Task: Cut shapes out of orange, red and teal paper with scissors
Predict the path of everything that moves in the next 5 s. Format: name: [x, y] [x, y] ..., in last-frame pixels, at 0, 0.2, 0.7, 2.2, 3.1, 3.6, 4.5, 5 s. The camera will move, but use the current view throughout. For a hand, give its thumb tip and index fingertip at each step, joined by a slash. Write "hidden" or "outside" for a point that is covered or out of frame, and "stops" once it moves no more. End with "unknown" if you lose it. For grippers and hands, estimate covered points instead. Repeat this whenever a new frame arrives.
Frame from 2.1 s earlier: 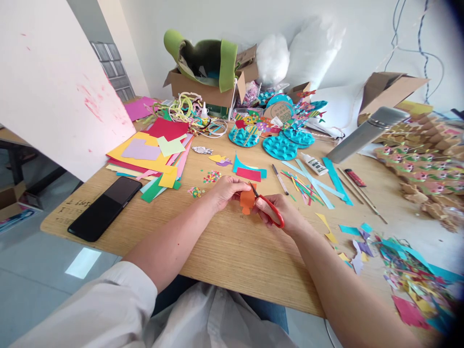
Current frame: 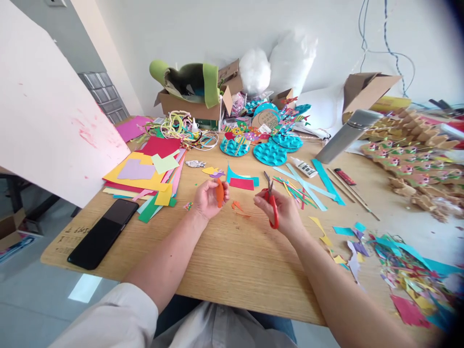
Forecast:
red-handled scissors: [273, 202] [246, 220] [307, 258] [268, 214] [264, 220] stops
orange paper shape: [220, 193] [212, 189] [232, 200] [238, 186] [238, 189] stops
orange paper scrap: [239, 208] [236, 202] hidden [308, 237] stops
left hand: [219, 185]/[219, 184] [211, 180]/[210, 180] [233, 193]/[230, 192] [245, 194]/[241, 195] [247, 194]/[244, 194] [249, 197]/[246, 197] stops
right hand: [252, 199]/[256, 203] [238, 218]/[237, 215] [294, 250]/[292, 247] [256, 203]/[254, 215] [249, 207]/[249, 228] [243, 213]/[252, 232] stops

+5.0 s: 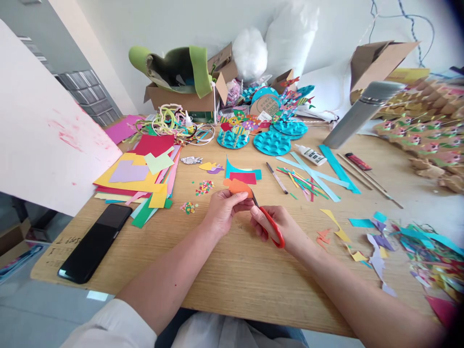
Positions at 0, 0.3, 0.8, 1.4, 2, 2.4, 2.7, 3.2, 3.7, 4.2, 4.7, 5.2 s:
right hand: [245, 210]/[256, 228] [245, 209]/[256, 229] [245, 210]/[256, 229] [244, 210]/[258, 229] [245, 210]/[256, 228] [244, 216]/[257, 233] [244, 223]/[260, 239] [243, 226]/[261, 241] [244, 227]/[260, 241] stops

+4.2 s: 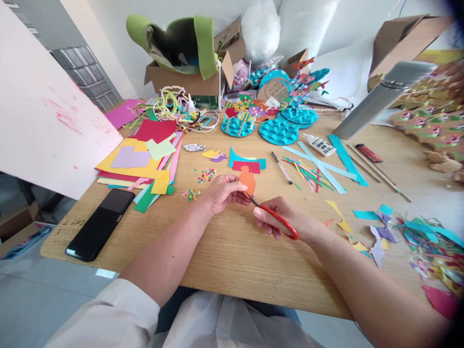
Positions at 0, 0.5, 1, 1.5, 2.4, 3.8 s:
red-handled scissors: [273, 216] [273, 216] [274, 216] [274, 215] [328, 245] [236, 143]
orange paper shape: [247, 181] [247, 181] [247, 182] [245, 179] [243, 176] [200, 151]
red paper rectangle: [250, 167] [250, 167] [250, 167] [250, 167] [250, 167] [238, 164]
left hand: [251, 189]/[248, 188] [251, 188]/[246, 188] [248, 188]/[246, 188] [246, 184]/[247, 185] [249, 183]/[245, 183] [208, 166]/[201, 157]
right hand: [247, 215]/[262, 229] [247, 216]/[264, 230] [247, 217]/[264, 229] [249, 219]/[265, 230] [315, 235]/[328, 248] [230, 146]/[232, 153]

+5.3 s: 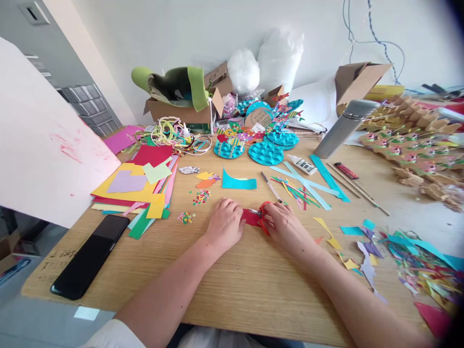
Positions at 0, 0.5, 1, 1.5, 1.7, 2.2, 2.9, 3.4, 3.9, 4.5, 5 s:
red-handled scissors: [265, 217] [268, 216] [278, 214] [246, 239] [245, 239] [275, 217] [280, 221] [261, 229] stops
red paper rectangle: [251, 217] [246, 214] [253, 205] [212, 185] [216, 185] [245, 203] [237, 201] [227, 196] [225, 196] [229, 199] [228, 199]
left hand: [244, 219]/[244, 217] [244, 217]/[246, 205] [252, 215]/[244, 210] [219, 191]/[215, 188] [224, 191]/[219, 188] [254, 213]/[250, 207] [250, 208]/[244, 204] [238, 198]/[235, 196] [238, 198]/[234, 197] [243, 201]/[240, 200] [242, 201]/[239, 202]
right hand: [266, 217]/[262, 219] [271, 217]/[267, 222] [258, 215]/[267, 212] [251, 242]/[241, 236] [249, 242]/[242, 238] [256, 214]/[263, 214] [264, 210]/[266, 213] [241, 221]/[255, 235] [238, 219]/[250, 236] stops

